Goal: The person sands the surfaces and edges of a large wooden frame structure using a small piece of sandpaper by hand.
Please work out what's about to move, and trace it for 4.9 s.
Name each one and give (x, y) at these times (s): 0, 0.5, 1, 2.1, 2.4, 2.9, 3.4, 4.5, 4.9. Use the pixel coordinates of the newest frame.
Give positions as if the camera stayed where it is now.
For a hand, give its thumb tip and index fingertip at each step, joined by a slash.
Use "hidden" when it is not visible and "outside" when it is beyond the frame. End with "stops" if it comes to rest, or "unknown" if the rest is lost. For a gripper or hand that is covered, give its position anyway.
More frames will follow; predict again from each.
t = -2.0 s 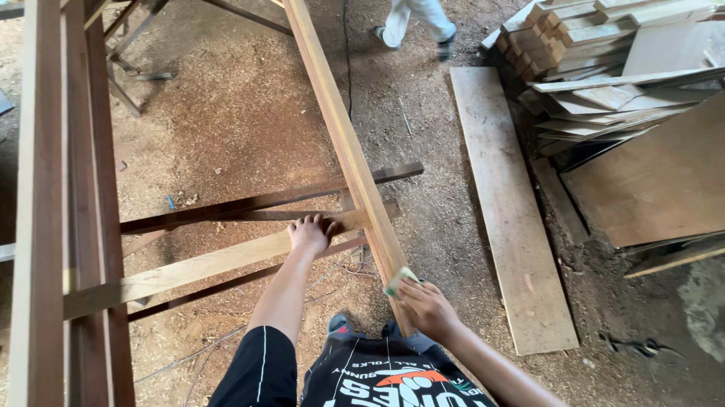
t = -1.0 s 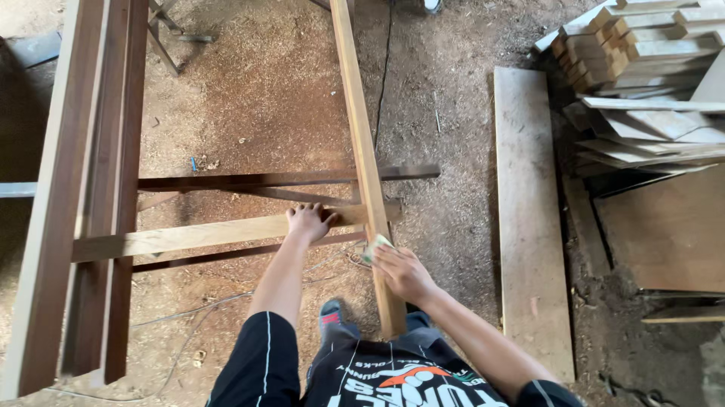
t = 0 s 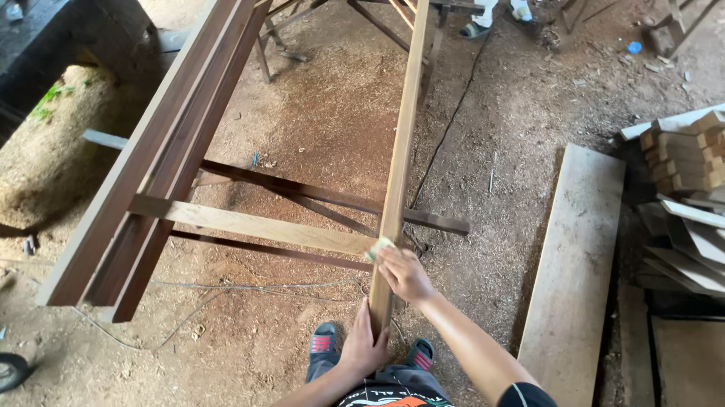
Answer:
small green folded sandpaper: (379, 250) (385, 244) (388, 230) hidden hidden (408, 230) (409, 229) (409, 187) (409, 193)
left hand: (386, 329)/(362, 299) (387, 326)/(363, 291) (388, 325)/(366, 289) (402, 306)/(390, 296) (405, 316)/(385, 302) (387, 298)/(379, 302) (388, 292)/(383, 298) stops
right hand: (378, 267)/(376, 263) (383, 253)/(388, 259) (394, 244)/(389, 245) (390, 259)/(405, 261) (400, 240)/(410, 238) (414, 236)/(417, 244) (418, 237)/(419, 240) (420, 190)/(418, 197) (423, 198)/(422, 202)

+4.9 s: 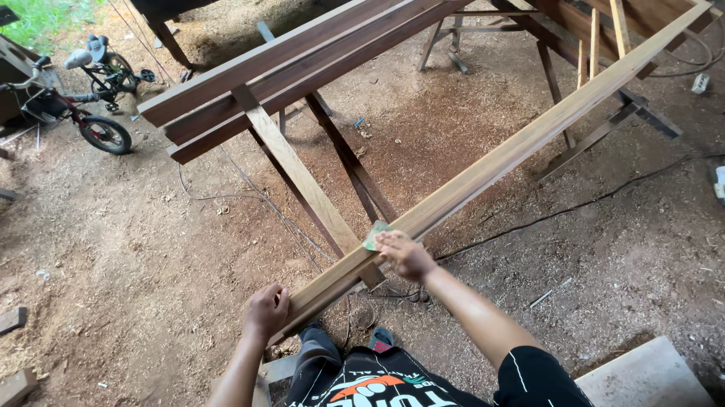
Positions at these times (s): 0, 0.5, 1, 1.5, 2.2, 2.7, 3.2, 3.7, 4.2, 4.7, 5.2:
small green folded sandpaper: (377, 236) (363, 251) (358, 240) (375, 226) (377, 219) (390, 210) (395, 195) (398, 194) (409, 195) (399, 184) (417, 179)
left hand: (285, 290)/(282, 293) (286, 290)/(280, 288) (282, 288)/(275, 292) (278, 291)/(269, 280) (268, 277)/(262, 268) (266, 279)/(262, 271) (262, 279)/(258, 272) (255, 283)/(252, 273) (305, 268)/(300, 243) (317, 270)/(313, 239) (316, 269)/(309, 242)
right hand: (383, 251)/(383, 253) (366, 262)/(360, 259) (360, 247)/(353, 250) (367, 240)/(366, 236) (368, 228)/(360, 231) (384, 217)/(375, 221) (391, 203)/(377, 206) (389, 205)/(381, 205) (393, 204)/(382, 207) (397, 201)/(389, 190) (410, 191)/(406, 183)

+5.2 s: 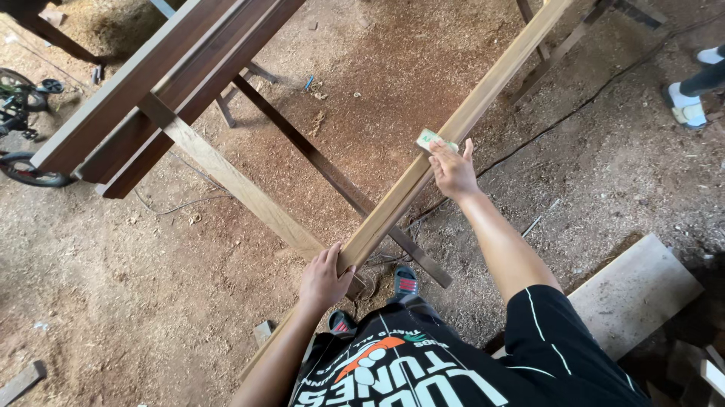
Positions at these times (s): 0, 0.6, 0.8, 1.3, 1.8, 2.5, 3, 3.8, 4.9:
small green folded sandpaper: (434, 141) (422, 156) (438, 149) (423, 156) (383, 181) (349, 217) (328, 240) (332, 232) (396, 202)
left hand: (354, 268)/(336, 241) (358, 266)/(338, 243) (357, 266)/(340, 245) (357, 265)/(341, 247) (345, 271)/(328, 255) (328, 278)/(313, 274) (330, 275)/(313, 270) (330, 281)/(310, 282) (345, 305)/(330, 294)
right hand: (430, 157)/(422, 149) (422, 168)/(419, 181) (446, 159)/(429, 157) (434, 167)/(421, 168) (387, 184)/(395, 197) (351, 226)/(365, 223) (327, 239)/(347, 243) (330, 233)/(346, 237) (410, 211)/(400, 208)

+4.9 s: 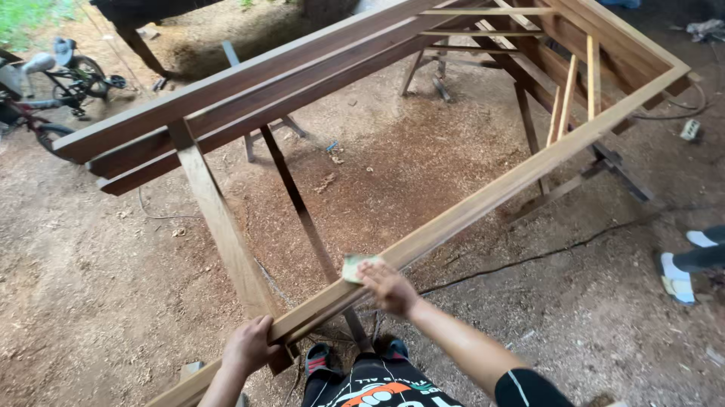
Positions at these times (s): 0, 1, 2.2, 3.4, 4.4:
small green folded sandpaper: (358, 268) (365, 260) (363, 237) (408, 208) (439, 197)
left hand: (278, 344)/(269, 329) (276, 343)/(261, 330) (263, 319)/(245, 311) (311, 261)/(299, 251) (308, 263)/(300, 275)
right hand: (367, 280)/(360, 274) (372, 279)/(367, 270) (369, 246)/(355, 239) (404, 217)/(402, 209) (432, 208)/(430, 200)

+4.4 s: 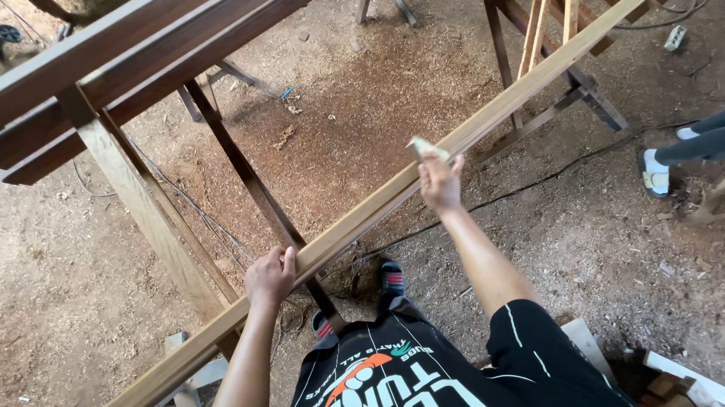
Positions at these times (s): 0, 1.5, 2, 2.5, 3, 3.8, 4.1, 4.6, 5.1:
small green folded sandpaper: (427, 149) (469, 130) (461, 133) (457, 148) (457, 130) (445, 127) (432, 153) (456, 133) (468, 112)
left hand: (289, 249)/(284, 262) (286, 259)/(278, 262) (287, 267)/(277, 269) (292, 280)/(285, 280) (353, 215)/(348, 208) (366, 206)/(361, 197) (369, 207)/(363, 198) (369, 214)/(361, 199) (373, 222)/(361, 196)
right hand: (420, 164)/(417, 154) (467, 143)/(462, 128) (465, 146)/(457, 136) (461, 156)/(457, 151) (452, 140)/(453, 150) (445, 133)/(442, 135) (441, 157)/(429, 157) (464, 140)/(446, 135) (482, 122)/(465, 115)

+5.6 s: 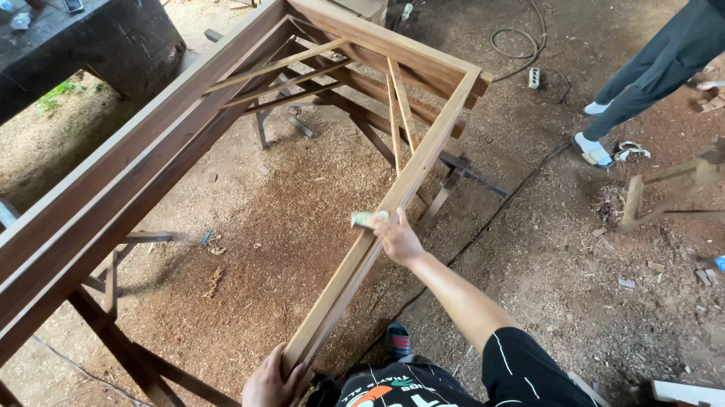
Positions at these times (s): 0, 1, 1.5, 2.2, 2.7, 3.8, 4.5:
small green folded sandpaper: (367, 219) (385, 225) (379, 208) (351, 221) (350, 231) (352, 231) (374, 196)
left hand: (302, 366)/(281, 343) (305, 386)/(285, 363) (305, 381)/(285, 362) (293, 379)/(274, 364) (291, 379)/(271, 364) (342, 279)/(336, 255) (339, 285)/(330, 258)
right hand: (373, 227)/(361, 220) (398, 226)/(381, 229) (386, 215)/(368, 216) (358, 228)/(345, 225) (357, 242)/(344, 243) (367, 234)/(351, 234) (380, 203)/(381, 209)

